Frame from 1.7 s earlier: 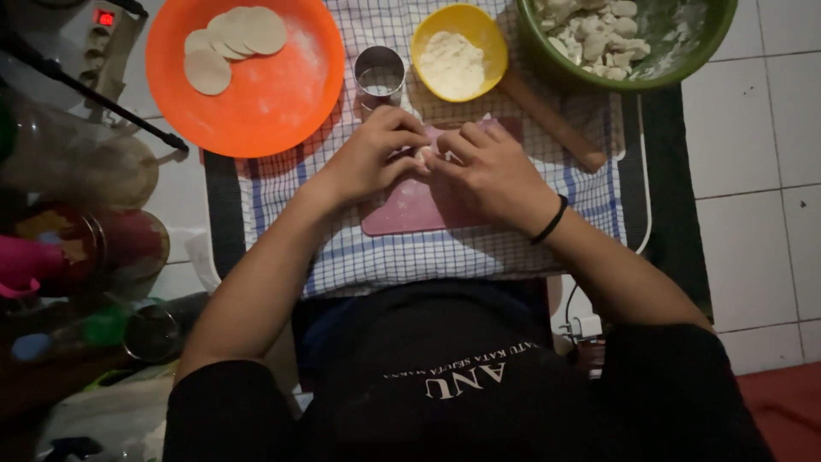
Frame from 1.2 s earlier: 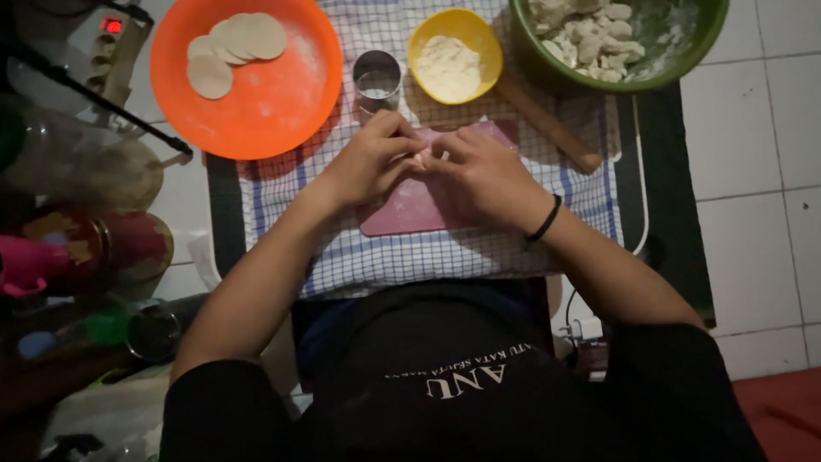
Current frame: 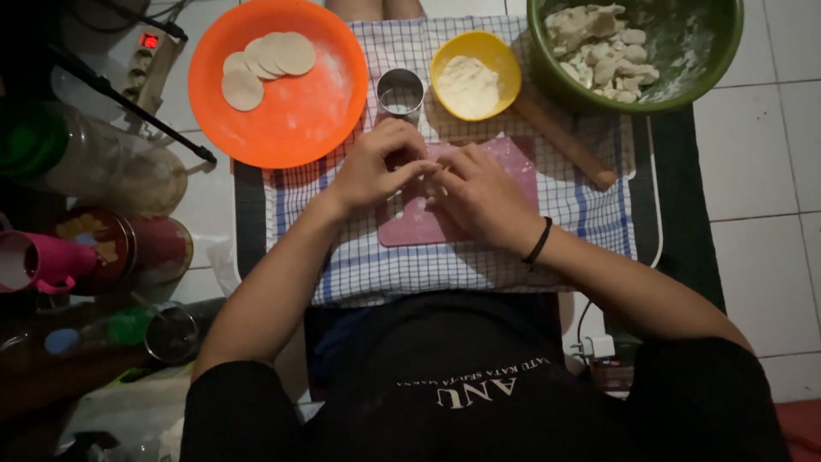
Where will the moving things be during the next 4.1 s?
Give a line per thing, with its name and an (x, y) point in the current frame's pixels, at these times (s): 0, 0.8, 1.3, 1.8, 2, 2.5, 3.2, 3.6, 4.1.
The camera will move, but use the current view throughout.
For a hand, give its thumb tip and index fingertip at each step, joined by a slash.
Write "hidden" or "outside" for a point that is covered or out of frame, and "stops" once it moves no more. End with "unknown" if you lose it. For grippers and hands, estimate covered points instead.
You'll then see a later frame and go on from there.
small piece of white dough: hidden (427, 176) (427, 176) (435, 161) (430, 170) (427, 181) (438, 166) (434, 162) (431, 168)
left hand: (432, 167)/(426, 163) (401, 125)/(420, 132) (411, 131)/(427, 138) (409, 130)/(426, 138) (408, 130)/(425, 140) stops
right hand: (429, 198)/(430, 181) (424, 196)/(409, 181) (417, 192)/(404, 182) (424, 179)/(407, 146) (423, 186)/(411, 164) (421, 197)/(404, 179) (420, 181)/(413, 176) (426, 171)/(410, 171) (416, 205)/(399, 159)

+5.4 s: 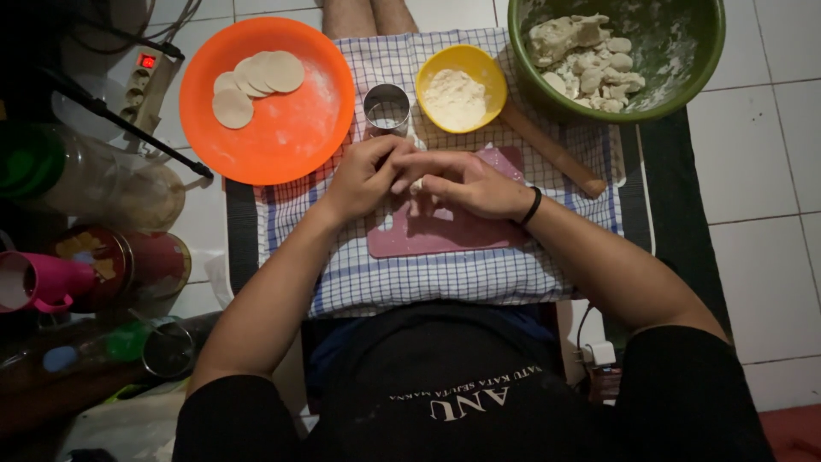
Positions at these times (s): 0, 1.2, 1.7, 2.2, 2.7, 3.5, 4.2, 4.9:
small piece of white dough: (418, 185) (414, 191) (417, 188) (428, 188) (413, 184) (427, 182) (427, 186) (428, 200)
right hand: (424, 179)/(395, 162) (425, 182)/(391, 161) (425, 197)/(401, 178) (421, 191)/(411, 201) (415, 206)/(386, 170) (420, 185)/(410, 196) (420, 192)/(405, 168) (420, 184)/(413, 189)

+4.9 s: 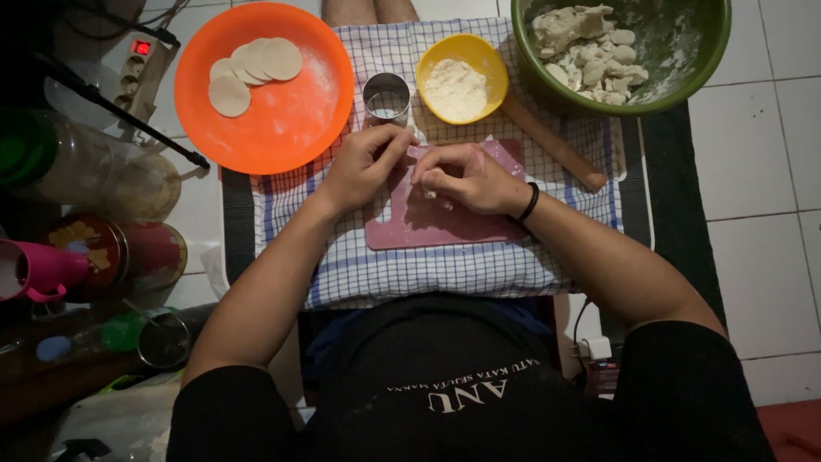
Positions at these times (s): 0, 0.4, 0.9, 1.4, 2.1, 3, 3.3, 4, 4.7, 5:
small piece of white dough: (430, 193) (432, 188) (427, 185) (432, 198) (431, 167) (419, 170) (414, 171) (425, 175) stops
right hand: (422, 176)/(415, 180) (425, 166)/(416, 176) (419, 199)/(416, 184) (421, 187)/(411, 185) (416, 202)/(401, 158) (424, 176)/(405, 176) (413, 196)/(390, 158) (417, 182)/(403, 182) (420, 198)/(396, 159) (419, 203)/(406, 178)

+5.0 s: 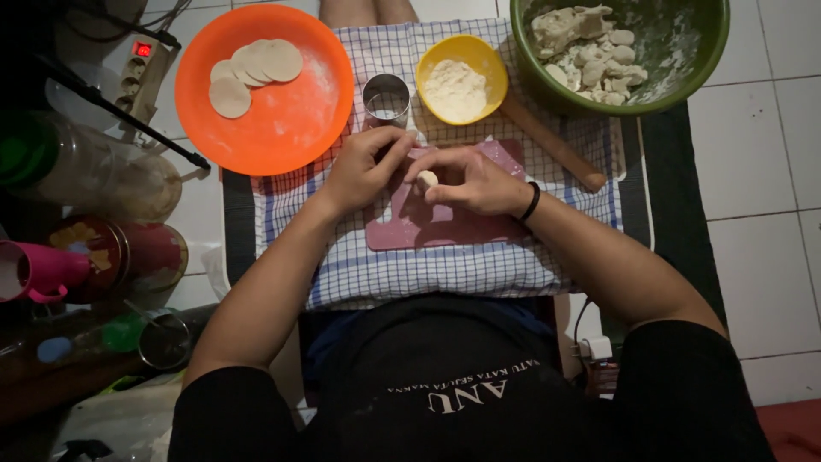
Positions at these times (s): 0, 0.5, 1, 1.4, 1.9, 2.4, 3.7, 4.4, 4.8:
right hand: (421, 204)/(407, 179) (420, 215)/(411, 195) (421, 187)/(407, 171) (419, 184)/(399, 181) (419, 191)/(397, 170) (416, 200)/(405, 170) (420, 182)/(403, 173) (423, 172)/(392, 165) (426, 200)/(399, 142)

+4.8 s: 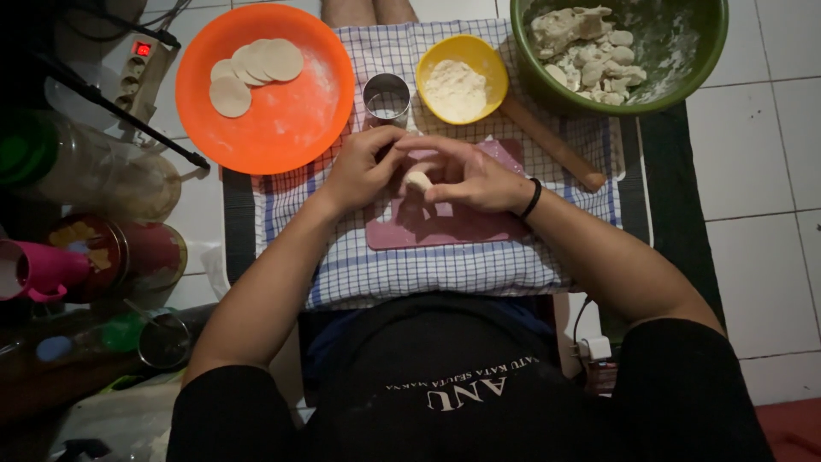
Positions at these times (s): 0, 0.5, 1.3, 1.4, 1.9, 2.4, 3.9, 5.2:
right hand: (426, 200)/(399, 143) (423, 190)/(405, 172) (416, 197)/(404, 180) (418, 191)/(408, 181) (413, 197)/(397, 183) (417, 193)/(396, 170) (427, 165)/(407, 163) (419, 191)/(391, 161)

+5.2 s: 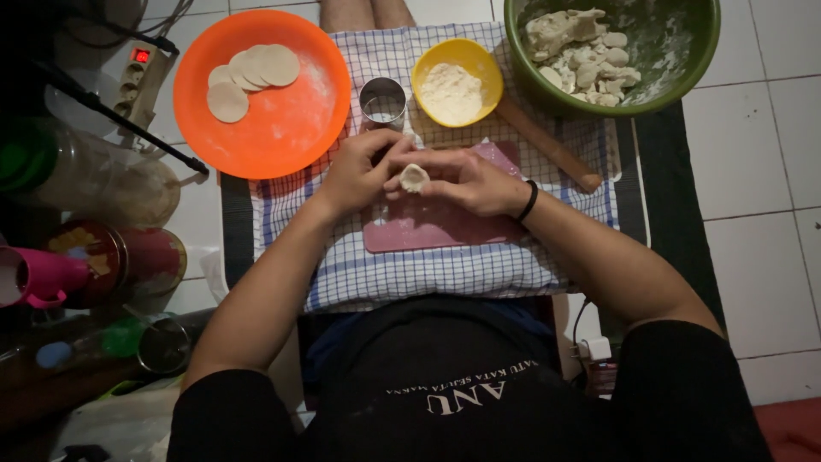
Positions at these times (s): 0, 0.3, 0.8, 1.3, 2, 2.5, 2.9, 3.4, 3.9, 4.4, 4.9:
right hand: (416, 193)/(389, 163) (412, 200)/(395, 182) (422, 182)/(400, 166) (419, 179)/(408, 192) (415, 188)/(401, 186) (417, 186)/(409, 197) (411, 228)/(404, 201) (411, 186)/(403, 193) (426, 174)/(389, 171) (416, 187)/(391, 173) (408, 197)/(394, 187)

